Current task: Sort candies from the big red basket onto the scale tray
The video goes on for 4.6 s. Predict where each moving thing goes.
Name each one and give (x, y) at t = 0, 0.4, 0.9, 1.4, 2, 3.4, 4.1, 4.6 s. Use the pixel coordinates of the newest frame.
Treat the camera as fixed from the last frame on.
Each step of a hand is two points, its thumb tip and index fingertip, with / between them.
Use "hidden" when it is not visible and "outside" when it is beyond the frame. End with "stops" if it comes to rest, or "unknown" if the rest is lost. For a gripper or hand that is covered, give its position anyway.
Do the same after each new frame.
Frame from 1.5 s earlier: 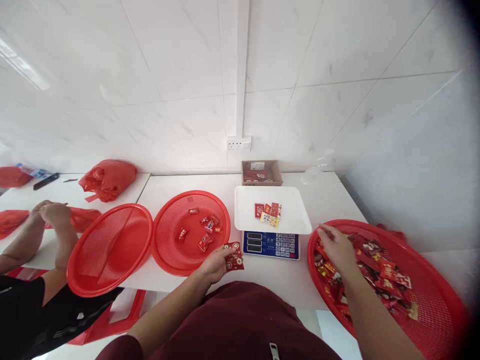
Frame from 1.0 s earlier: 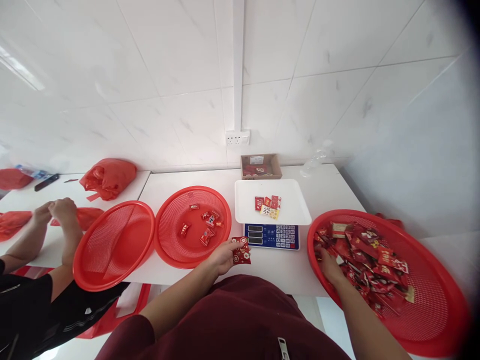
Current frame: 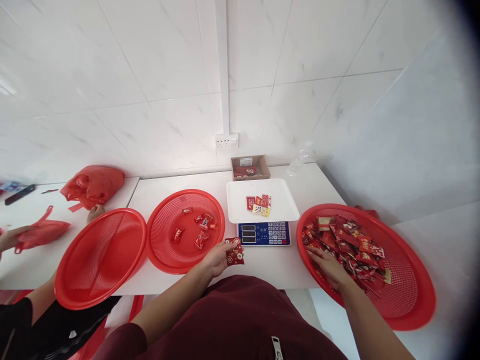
red flower-patterned candy packets: (234, 252) (232, 253) (231, 253) (225, 256) (247, 261) (308, 266) (314, 274) (290, 264)
small orange-red candy packet: hidden hidden (282, 283) (266, 265) (274, 212) stops
left hand: (237, 244)/(238, 243) (235, 244)/(236, 243) (232, 245)/(234, 243) (226, 246)/(227, 245) (253, 256)/(249, 250) (329, 268)/(315, 277) (330, 274)/(316, 283) (300, 268)/(289, 272)
right hand: (307, 252)/(303, 248) (306, 231)/(301, 227) (282, 253)/(276, 246) (264, 261)/(264, 263) (248, 251)/(250, 262) (320, 267)/(314, 280) (323, 278)/(310, 288) (288, 268)/(284, 278)

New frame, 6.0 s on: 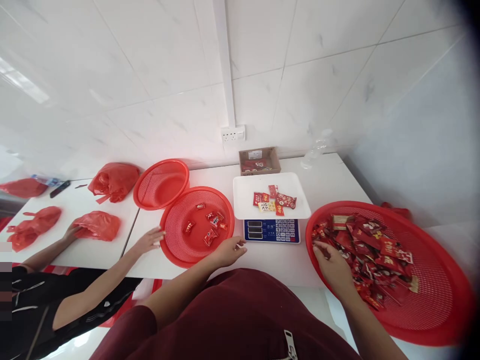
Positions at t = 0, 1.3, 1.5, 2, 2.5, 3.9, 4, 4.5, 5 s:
small red plastic basket: (161, 184) (159, 186) (172, 191) (196, 210) (198, 214) (198, 196) stops
red flower-patterned candy packets: (286, 201) (257, 202) (262, 199) (256, 187) (193, 206) stops
pale yellow candy packet: (266, 207) hidden hidden (250, 194) (199, 216) stops
small red candy packet: (258, 198) hidden hidden (251, 182) (204, 202) stops
left hand: (246, 249)/(247, 245) (182, 205)/(175, 200) (194, 210)/(190, 206) (208, 247)/(209, 241) (211, 253)/(213, 247) (205, 223)/(206, 217) (207, 219)/(207, 213) (224, 228)/(221, 214) (263, 249)/(264, 234)
right hand: (315, 248)/(312, 244) (263, 203)/(261, 199) (270, 199)/(267, 196) (252, 179)/(251, 180) (268, 203)/(279, 194) (322, 223)/(324, 214) (338, 244)/(343, 237) (321, 251)/(329, 236) (328, 253)/(329, 239)

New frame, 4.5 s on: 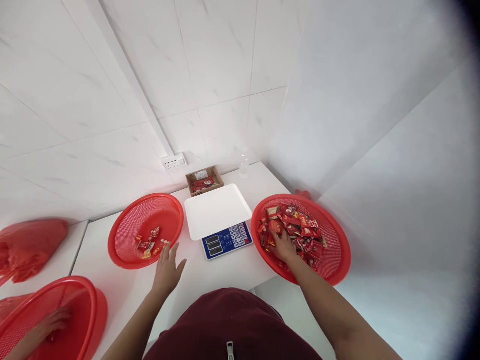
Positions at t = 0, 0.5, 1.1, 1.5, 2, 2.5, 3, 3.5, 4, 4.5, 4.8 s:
dark red candy with white logo: hidden hidden hidden (261, 266) (217, 232) (206, 219) stops
red and yellow snack packet: hidden hidden hidden (284, 266) (269, 242) (280, 240) (272, 257) (248, 244) (228, 228) (216, 217) (221, 222)
left hand: (182, 257)/(178, 244) (221, 263)/(220, 248) (277, 258)/(269, 243) (269, 252)/(262, 248) (221, 227)/(217, 225) (226, 225)/(221, 219) (258, 252)/(253, 253) (236, 244)/(230, 241) (214, 229)/(221, 227) (210, 224)/(204, 214) (222, 239)/(220, 228)
right hand: (270, 245)/(272, 230) (274, 245)/(273, 232) (287, 234)/(286, 230) (268, 251)/(265, 236) (275, 240)/(281, 229) (282, 242)/(288, 228) (263, 254)/(257, 236) (274, 250)/(270, 241) (280, 256)/(277, 247) stops

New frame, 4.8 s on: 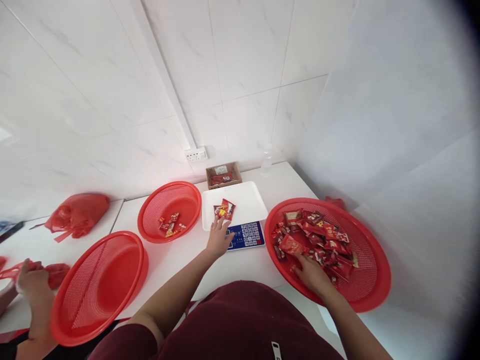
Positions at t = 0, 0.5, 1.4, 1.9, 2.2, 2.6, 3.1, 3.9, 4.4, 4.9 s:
red and yellow snack packet: hidden hidden (266, 260) (226, 211) (225, 211) (231, 206) stops
left hand: (232, 234)/(231, 223) (242, 253)/(243, 242) (268, 264)/(272, 261) (229, 214)/(229, 211) (229, 219)/(225, 210) (229, 219)/(225, 210) (232, 233)/(230, 224) (238, 247)/(237, 239) (242, 250)/(243, 245) (254, 261)/(253, 255)
right hand: (295, 266)/(293, 255) (304, 272)/(298, 258) (272, 246)/(267, 239) (294, 259)/(291, 250) (290, 253)/(289, 241) (287, 258)/(284, 244) unknown

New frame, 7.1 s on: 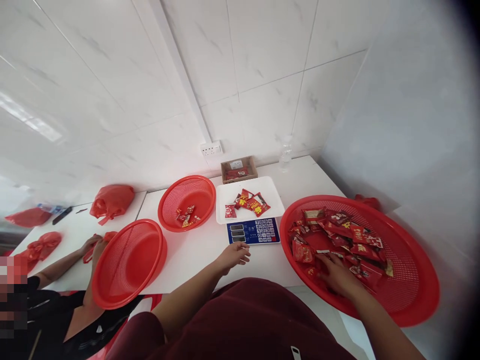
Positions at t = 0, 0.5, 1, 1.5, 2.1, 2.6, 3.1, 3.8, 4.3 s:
red and white candy packet: (230, 211) (231, 208) (237, 210) (242, 212) stops
left hand: (249, 247)/(248, 247) (235, 212)/(228, 201) (243, 213)/(242, 201) (241, 205)/(244, 204) (242, 206)/(242, 206) (250, 197)/(253, 195) (258, 219)/(259, 212) (263, 223)/(258, 207) (294, 244)/(301, 239)

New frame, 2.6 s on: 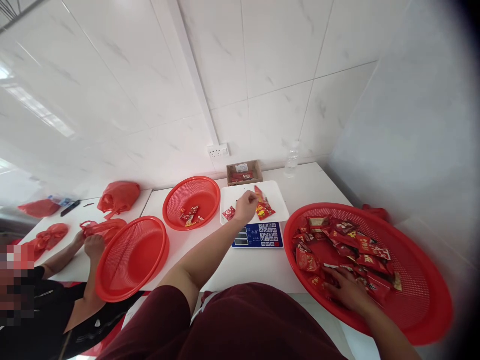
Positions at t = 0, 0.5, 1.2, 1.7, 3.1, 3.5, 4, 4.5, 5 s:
dark red candy packet: hidden hidden hidden hidden (245, 196) (230, 204) (231, 209) stops
left hand: (255, 201)/(258, 199) (261, 223)/(263, 216) (266, 227)/(262, 210) (297, 251)/(304, 246) (252, 202)/(248, 200) (236, 205)/(232, 207) (229, 218)/(227, 213) (248, 273)/(252, 266) (250, 270)/(253, 262)

